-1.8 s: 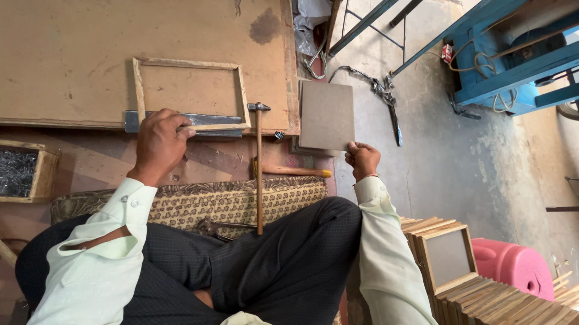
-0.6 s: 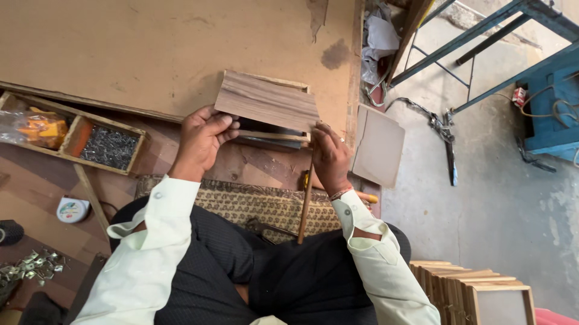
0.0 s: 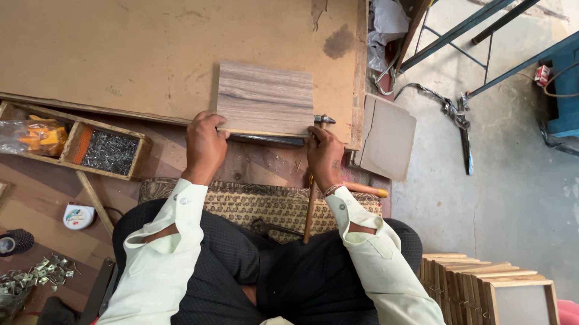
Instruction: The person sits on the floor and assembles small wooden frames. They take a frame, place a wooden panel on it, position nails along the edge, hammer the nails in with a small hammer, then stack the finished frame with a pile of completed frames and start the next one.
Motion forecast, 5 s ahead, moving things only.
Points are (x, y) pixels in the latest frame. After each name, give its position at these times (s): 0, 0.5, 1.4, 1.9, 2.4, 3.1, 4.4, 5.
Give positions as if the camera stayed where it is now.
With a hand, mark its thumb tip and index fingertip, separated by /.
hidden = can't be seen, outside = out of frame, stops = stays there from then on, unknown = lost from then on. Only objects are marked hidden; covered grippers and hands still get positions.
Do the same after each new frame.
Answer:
rectangular wooden frame: (264, 107) hidden hidden hidden (281, 104) hidden hidden hidden
wood-grain panel: (265, 100) (263, 100) (264, 100) (264, 101) (245, 94) (255, 98) (262, 97) (252, 96)
left hand: (226, 133)/(223, 122) (221, 129)/(218, 123) (224, 129)/(215, 107) (210, 121)/(207, 103) (207, 100)/(205, 92) (221, 110)/(195, 85) (221, 127)/(221, 111) (211, 125)/(211, 110)
right hand: (308, 137)/(311, 127) (306, 137)/(307, 130) (307, 138)/(308, 131) (307, 136)/(309, 130) (278, 153)/(283, 141) (309, 125)/(306, 119) (305, 134)/(304, 128) (294, 137)/(295, 133)

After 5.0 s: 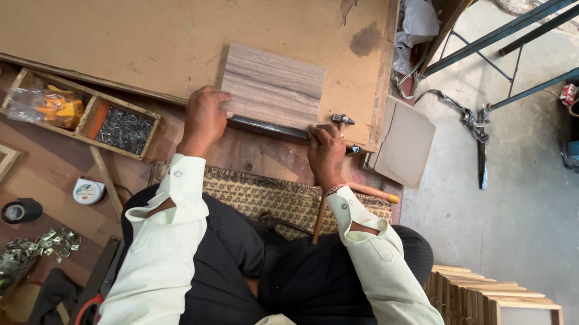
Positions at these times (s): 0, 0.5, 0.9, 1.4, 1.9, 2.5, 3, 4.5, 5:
small steel-headed hammer: (326, 190) (326, 190) (326, 190) (326, 190) (326, 190) (326, 190) (326, 190) (331, 186) (312, 182)
left hand: (227, 113)/(229, 97) (227, 115)/(225, 97) (130, 135)/(132, 127) (135, 135)/(141, 131) (138, 126)/(136, 127) (137, 122)/(131, 120) (147, 114)/(139, 103) (299, 123)/(300, 123) (296, 122)/(300, 122)
right hand: (310, 132)/(311, 128) (307, 130)/(310, 129) (306, 143)/(307, 124) (303, 147)/(309, 123) (302, 149)/(310, 123) (298, 149)/(308, 122) (309, 131)/(308, 127) (323, 200)/(317, 198) (313, 209)/(318, 198)

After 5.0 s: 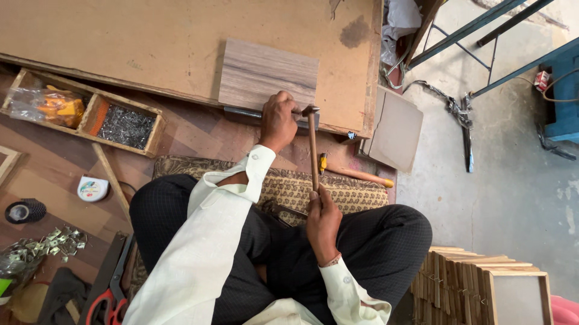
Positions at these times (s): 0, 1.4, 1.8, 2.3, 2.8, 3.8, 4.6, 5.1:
wood-grain panel: (269, 77) (270, 77) (269, 76) (270, 77) (270, 80) (283, 78) stops
small steel-headed hammer: (314, 164) (322, 163) (333, 153) (312, 164) (305, 160) (289, 156) stops
left hand: (293, 113)/(296, 113) (283, 114)/(287, 114) (284, 115)/(288, 111) (285, 112)/(289, 111) (231, 106)/(231, 94) (233, 103)/(229, 94) (133, 129)/(139, 129) (137, 134)/(142, 127)
right hand: (314, 195)/(318, 185) (322, 190)/(323, 189) (322, 192)/(323, 184) (310, 190)/(309, 190) (305, 187)/(305, 183) (292, 181)/(296, 172) stops

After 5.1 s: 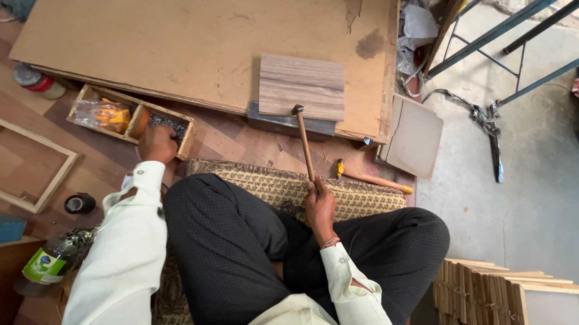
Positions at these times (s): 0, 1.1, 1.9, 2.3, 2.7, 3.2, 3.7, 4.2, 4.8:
small steel-headed hammer: (307, 157) (307, 156) (307, 158) (305, 153) (307, 152) (317, 140) (309, 153) (315, 145) (302, 198)
left hand: (172, 141)/(176, 134) (217, 103)/(217, 97) (276, 111)/(276, 109) (275, 113)/(278, 110) (279, 111)/(280, 111) (269, 110)/(272, 102) (269, 109)/(272, 100) (269, 110)/(272, 100) (270, 101)/(262, 100)
right hand: (310, 183)/(312, 178) (310, 182)/(313, 178) (309, 183)/(311, 180) (312, 183)/(315, 174) (314, 183)/(318, 172) (320, 177)/(325, 165) (316, 178)/(321, 168) (320, 180)/(324, 171) (309, 206)/(306, 202)

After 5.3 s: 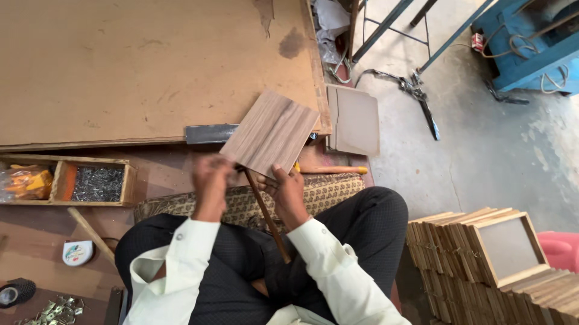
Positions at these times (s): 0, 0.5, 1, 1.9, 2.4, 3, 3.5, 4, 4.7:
wood-grain panel: (271, 135) (243, 109) (242, 107) (230, 103) stops
small steel-headed hammer: (266, 211) (266, 211) (266, 211) (266, 211) (266, 211) (266, 211) (266, 211) (266, 211) (297, 190)
left hand: (230, 156)/(226, 156) (198, 133)/(190, 127) (202, 132)/(198, 132) (189, 133)/(188, 129) (102, 173)/(101, 168) (103, 173)/(101, 170) (201, 138)/(205, 134) (253, 125)/(254, 125) (256, 127)/(257, 126)
right hand: (276, 164)/(270, 163) (302, 131)/(305, 119) (289, 135)/(291, 127) (276, 130)/(277, 126) (277, 142)/(272, 128) (277, 140)/(274, 127) (278, 140)/(274, 126) (278, 142)/(275, 128) (289, 207)/(293, 193)

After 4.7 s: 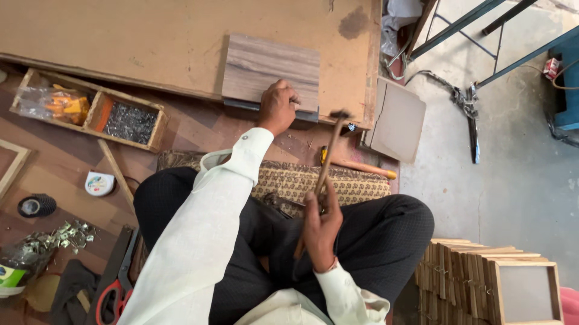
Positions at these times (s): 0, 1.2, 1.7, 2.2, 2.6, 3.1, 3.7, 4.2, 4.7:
wood-grain panel: (271, 73) (272, 72) (273, 73) (273, 72) (273, 72) (271, 73) (284, 74) stops
small steel-headed hammer: (322, 179) (321, 150) (308, 153) (320, 148) (311, 156) (298, 151) (301, 148) (299, 146) (296, 146)
left hand: (294, 104)/(296, 103) (284, 100)/(286, 100) (282, 101)/(286, 99) (283, 103)/(286, 100) (285, 102)/(286, 100) (229, 98)/(233, 93) (232, 95)/(230, 90) (145, 127)/(150, 119) (135, 116)/(138, 112)
right hand: (310, 193)/(316, 180) (314, 179)/(316, 172) (308, 181)/(312, 173) (315, 180)/(317, 174) (311, 179)/(313, 179) (298, 174)/(299, 171) (300, 171)/(301, 165) stops

